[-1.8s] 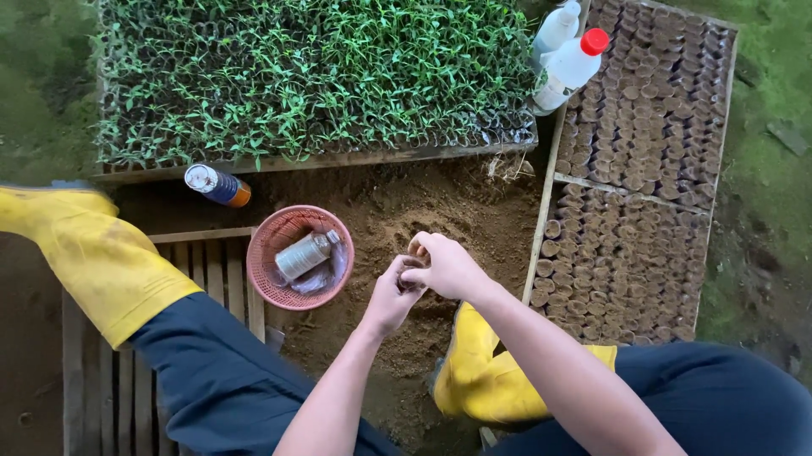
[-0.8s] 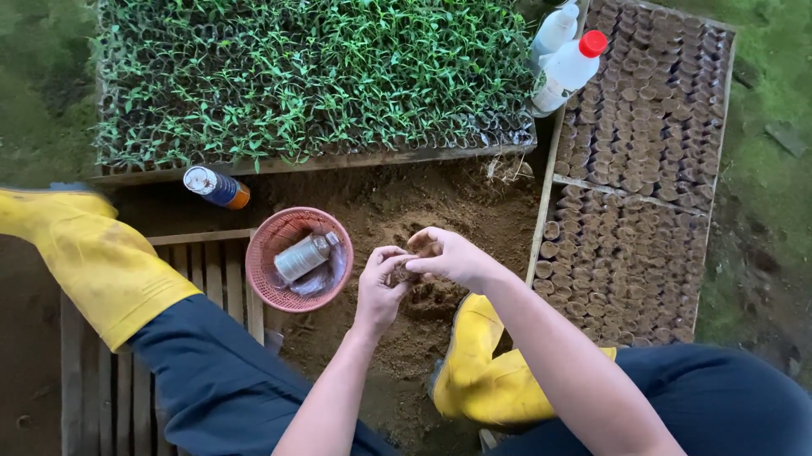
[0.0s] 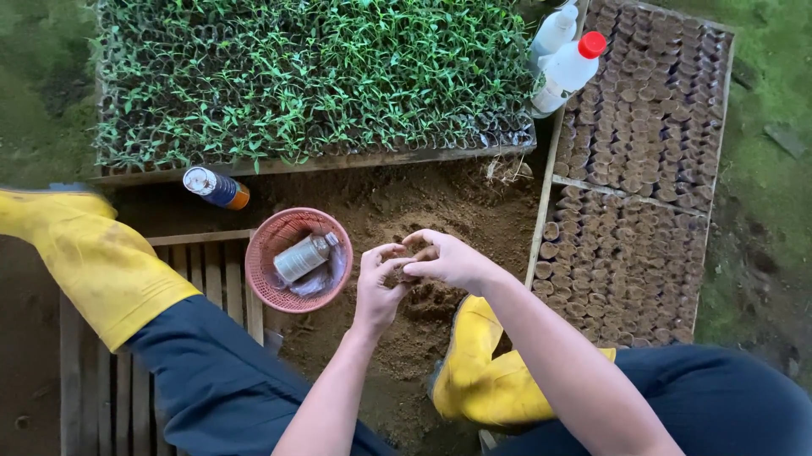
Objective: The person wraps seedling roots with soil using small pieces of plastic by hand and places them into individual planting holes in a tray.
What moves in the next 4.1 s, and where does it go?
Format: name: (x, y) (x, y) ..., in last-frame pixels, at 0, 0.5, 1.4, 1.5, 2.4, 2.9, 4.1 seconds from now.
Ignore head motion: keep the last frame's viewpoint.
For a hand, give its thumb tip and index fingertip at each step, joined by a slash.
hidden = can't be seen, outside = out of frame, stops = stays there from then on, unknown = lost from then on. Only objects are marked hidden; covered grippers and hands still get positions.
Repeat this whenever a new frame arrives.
left hand: (419, 281)/(414, 263) (421, 281)/(415, 261) (412, 276)/(409, 263) (403, 271)/(402, 255) (410, 282)/(406, 253) (418, 280)/(410, 252) (420, 280)/(418, 249)
right hand: (405, 275)/(402, 245) (403, 274)/(402, 243) (399, 257)/(403, 243) (416, 243)/(417, 240) (434, 274)/(426, 266) (423, 264)/(414, 267) (404, 268)/(411, 243)

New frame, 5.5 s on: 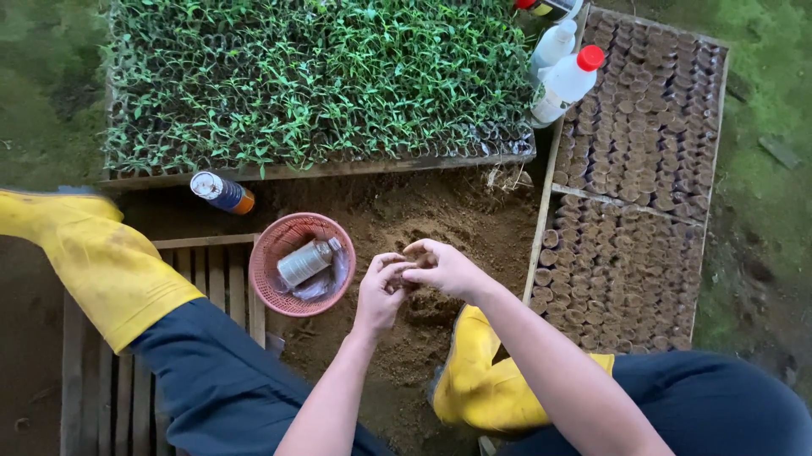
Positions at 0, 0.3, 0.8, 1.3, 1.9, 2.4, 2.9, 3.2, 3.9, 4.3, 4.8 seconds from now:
small soil-filled plastic sleeve: (401, 277) (399, 278) (400, 278) (398, 277) (397, 272) (402, 270) (458, 242) (516, 219) (562, 210) (559, 213) (558, 217)
left hand: (413, 286)/(414, 265) (415, 283)/(414, 263) (415, 285)/(415, 264) (415, 285)/(415, 265) (403, 280)/(404, 259) (411, 273)/(410, 256) (470, 248)/(458, 224) (529, 244)/(504, 207) (570, 250)/(555, 221) stops
right hand: (404, 277)/(404, 251) (403, 278)/(403, 249) (403, 275)/(404, 247) (398, 281)/(400, 249) (427, 261)/(410, 246) (414, 268)/(415, 262) (473, 235)/(472, 231) (531, 212)/(530, 207) (573, 203)/(574, 201) (566, 206)/(565, 205) (560, 208)/(558, 205)

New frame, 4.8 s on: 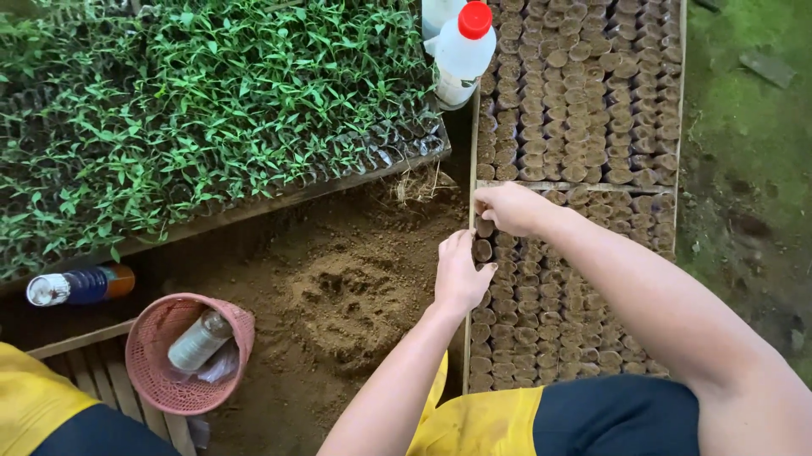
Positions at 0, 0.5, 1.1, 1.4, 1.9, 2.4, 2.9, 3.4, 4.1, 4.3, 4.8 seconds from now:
small clear plastic sleeve: hidden hidden hidden hidden hidden (173, 396) (279, 385) (294, 367) (284, 370) stops
left hand: (494, 269)/(474, 235) (447, 268)/(438, 246) (311, 331)/(331, 328) (222, 371)/(222, 367) (231, 353)/(230, 354) (187, 391)/(195, 391) (295, 399)/(294, 386) (294, 378)/(295, 379) (271, 380)/(264, 371) (269, 380)/(269, 374) (272, 381)/(271, 383)
right hand: (483, 219)/(480, 214) (471, 212)/(476, 209) (320, 342)/(331, 331) (249, 354)/(249, 348) (233, 361)/(224, 354) (202, 391)/(179, 367) (292, 389)/(286, 373) (302, 366)/(300, 366) (300, 364)/(298, 363) (297, 367)/(295, 366) (303, 365)/(301, 359)

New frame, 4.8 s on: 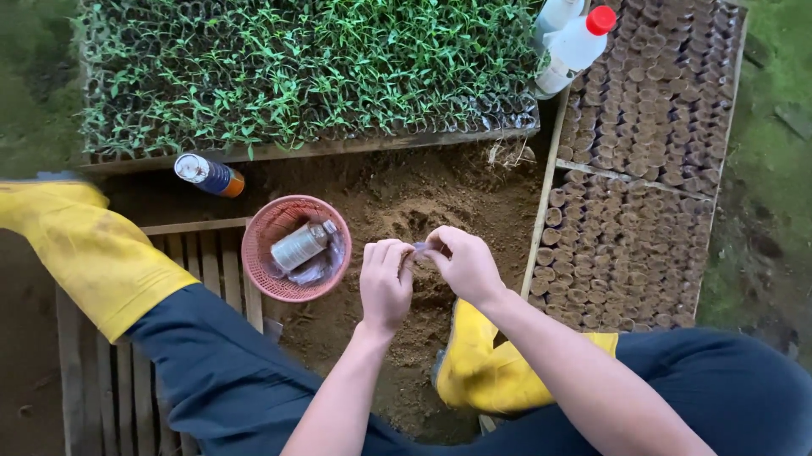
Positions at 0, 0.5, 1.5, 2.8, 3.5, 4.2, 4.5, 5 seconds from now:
small clear plastic sleeve: (419, 250) (420, 251) (414, 245) (402, 248) (407, 251) (413, 252) (419, 252) (401, 258)
left hand: (414, 251)/(412, 254) (414, 251)/(412, 250) (411, 257)/(415, 244) (404, 273)/(409, 261) (409, 285)/(413, 261) (422, 284)/(424, 265) (424, 280)/(425, 269) (377, 242)/(403, 238)
right hand: (425, 255)/(427, 247) (422, 257)/(425, 250) (430, 272)/(447, 252) (424, 244)/(407, 235) (414, 249)/(400, 248) (416, 252)/(412, 238) (422, 255)/(409, 253) (403, 255)/(393, 247)

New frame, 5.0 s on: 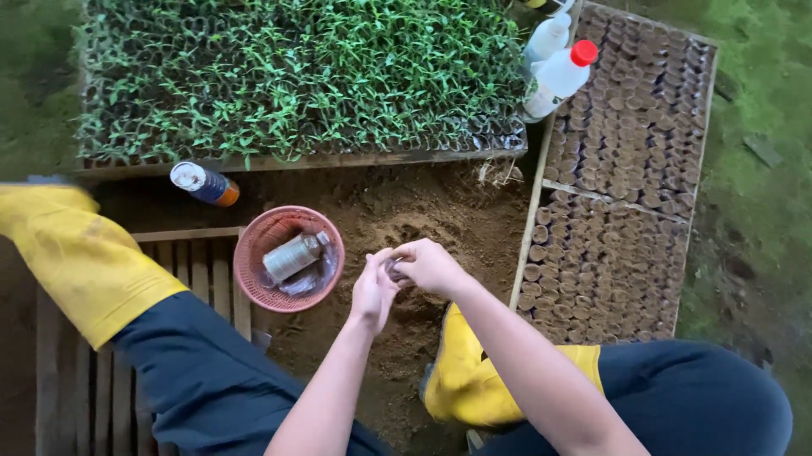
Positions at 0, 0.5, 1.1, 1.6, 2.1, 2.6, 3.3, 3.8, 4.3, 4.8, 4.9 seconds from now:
left hand: (371, 254)/(396, 251) (363, 252)/(399, 255) (368, 251)/(401, 263) (349, 253)/(387, 260) (350, 253)/(387, 260) (349, 254)/(388, 261) (352, 254)/(389, 262) (354, 253)/(390, 263) (367, 252)/(400, 264) stops
right hand: (397, 267)/(386, 259) (394, 271)/(398, 264) (401, 278)/(399, 264) (409, 244)/(401, 245) (407, 289)/(405, 286) (419, 265)/(417, 262) (393, 276)/(387, 276) (391, 278)/(389, 278) (395, 274)/(398, 267) (395, 284)/(398, 264) (397, 286)/(398, 263)

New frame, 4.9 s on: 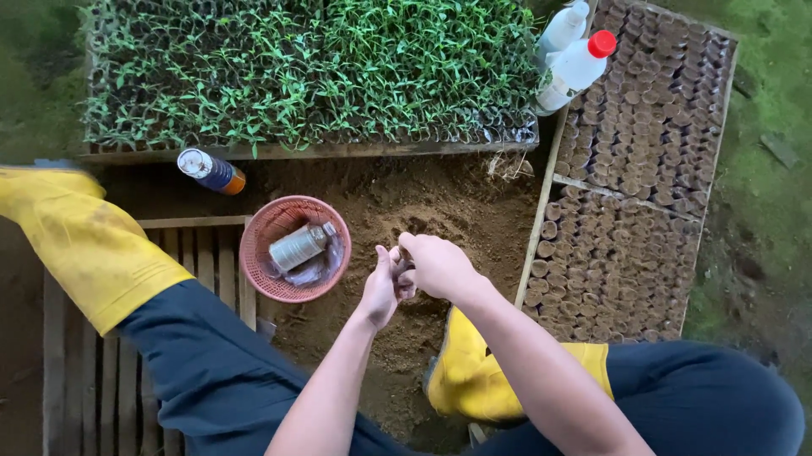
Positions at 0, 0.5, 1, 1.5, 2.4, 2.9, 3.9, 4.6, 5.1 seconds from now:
small clear plastic sleeve: (402, 271) (408, 270) (407, 272) (407, 274) (405, 275) (407, 274) (391, 265) stops
left hand: (376, 245)/(414, 256) (433, 284)/(421, 255) (424, 278)/(426, 265) (427, 282)/(425, 272) (422, 279)/(425, 272) (423, 280)/(424, 269) (410, 256)/(406, 251) stops
right hand: (406, 279)/(408, 255) (409, 263)/(415, 258) (406, 275)/(420, 260) (409, 272)/(421, 262) (404, 277)/(418, 262) (405, 278)/(420, 261) (417, 280)/(415, 266) (405, 293)/(403, 259) (431, 253)/(423, 248)

